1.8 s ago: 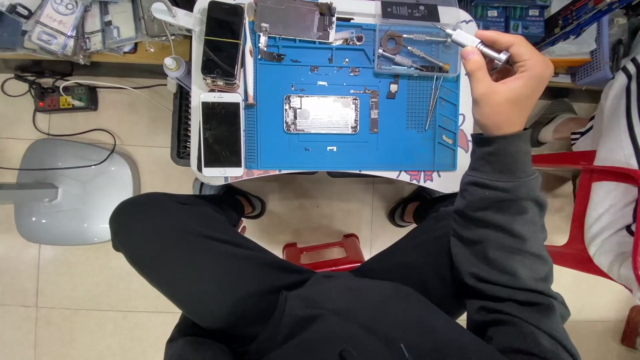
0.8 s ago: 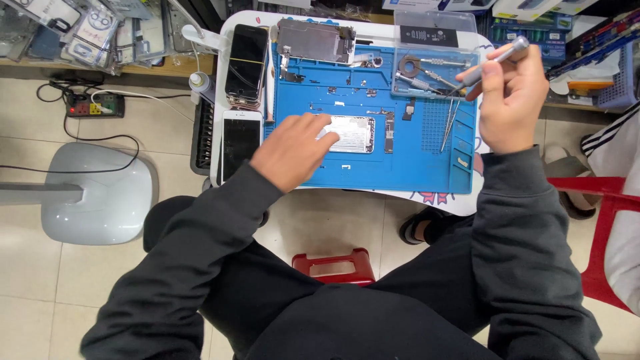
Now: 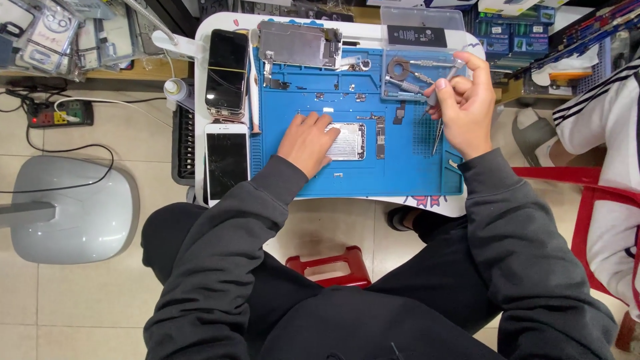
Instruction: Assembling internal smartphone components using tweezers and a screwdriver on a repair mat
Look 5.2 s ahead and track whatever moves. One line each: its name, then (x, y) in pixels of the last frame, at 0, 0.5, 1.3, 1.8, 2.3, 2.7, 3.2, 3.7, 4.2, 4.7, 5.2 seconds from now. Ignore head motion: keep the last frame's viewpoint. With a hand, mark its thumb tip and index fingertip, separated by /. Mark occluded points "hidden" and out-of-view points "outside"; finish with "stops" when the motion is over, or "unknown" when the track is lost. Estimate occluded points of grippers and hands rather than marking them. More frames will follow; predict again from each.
thick silver precision screwdriver: (443, 83) (413, 82) (427, 90) (387, 122) (374, 129) (368, 131) (369, 123) stops
left hand: (328, 156)/(335, 133) (328, 157)/(334, 138) (327, 137)/(342, 123) (334, 132)/(342, 125) (340, 137)/(353, 124) (343, 128)/(357, 123) (345, 138)/(356, 118) stops
right hand: (442, 80)/(455, 58) (410, 81)/(417, 68) (436, 79)/(435, 65) (387, 110)/(387, 108) (368, 127)/(369, 128) (362, 130)/(366, 131) (364, 122)/(366, 123) stops

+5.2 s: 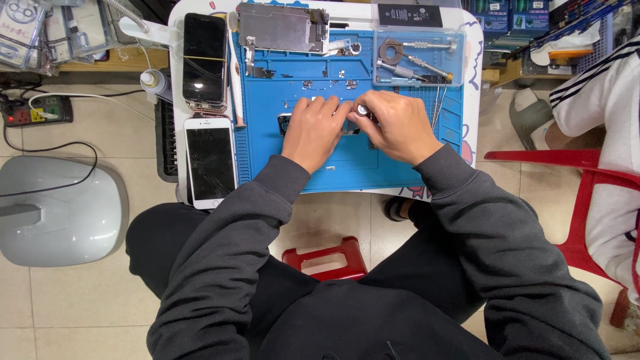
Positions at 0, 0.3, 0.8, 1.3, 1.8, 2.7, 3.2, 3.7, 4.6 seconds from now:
thick silver precision screwdriver: (361, 111) (361, 110) (361, 110) (361, 111) (361, 110) (344, 101) hidden hidden hidden
right hand: (356, 111)/(359, 112) (355, 111)/(358, 112) (356, 111)/(359, 113) (356, 112)/(359, 114) (358, 110)/(356, 111) (347, 101)/(345, 94) (350, 106)/(347, 104) (351, 111)/(340, 101) (349, 116)/(341, 105)

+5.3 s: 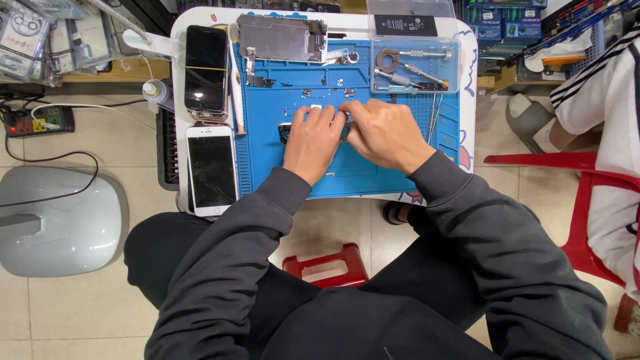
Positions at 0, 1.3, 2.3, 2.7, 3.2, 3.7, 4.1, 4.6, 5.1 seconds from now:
right hand: (355, 120)/(347, 111) (354, 121)/(345, 115) (353, 121)/(346, 118) (354, 121)/(347, 117) (352, 121)/(346, 116) (356, 119)/(346, 111) (359, 118)/(347, 109) (448, 58)/(437, 54) (439, 57)/(431, 56)

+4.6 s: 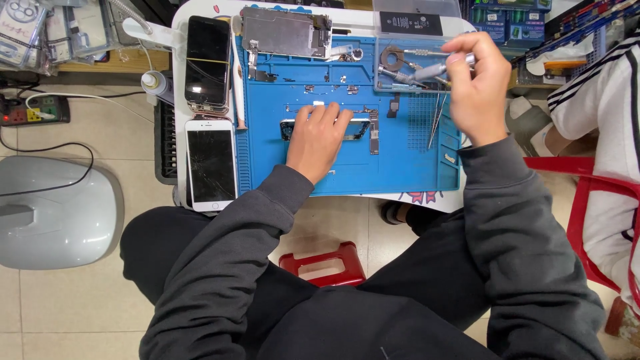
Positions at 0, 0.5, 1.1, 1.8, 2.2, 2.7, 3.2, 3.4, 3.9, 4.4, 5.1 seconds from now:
thick silver precision screwdriver: (438, 69) (434, 62) (427, 72) (427, 68) (424, 73) stops
metal tweezers: (436, 120) (436, 120) (436, 120) (436, 120) (436, 120) (428, 121) (424, 134) (385, 147) (358, 148) (369, 137) (370, 140)
right hand: (454, 57)/(442, 53) (443, 56)/(435, 55) (437, 76)/(440, 74) (438, 70)/(437, 69) (441, 99)/(433, 91) (437, 118)/(430, 110) (408, 133)/(411, 127) (377, 145)/(377, 142) (358, 145)/(359, 142) (359, 137)/(359, 139) (360, 137)/(359, 139)

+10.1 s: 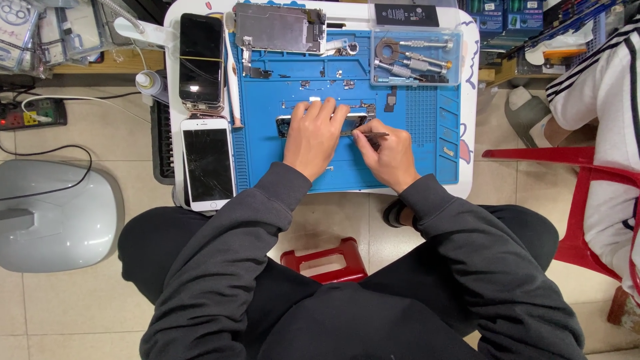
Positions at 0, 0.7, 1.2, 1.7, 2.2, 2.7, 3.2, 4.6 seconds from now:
metal tweezers: (365, 134) (365, 134) (367, 132) (366, 133) (366, 132) (366, 139) (363, 139) (382, 136)

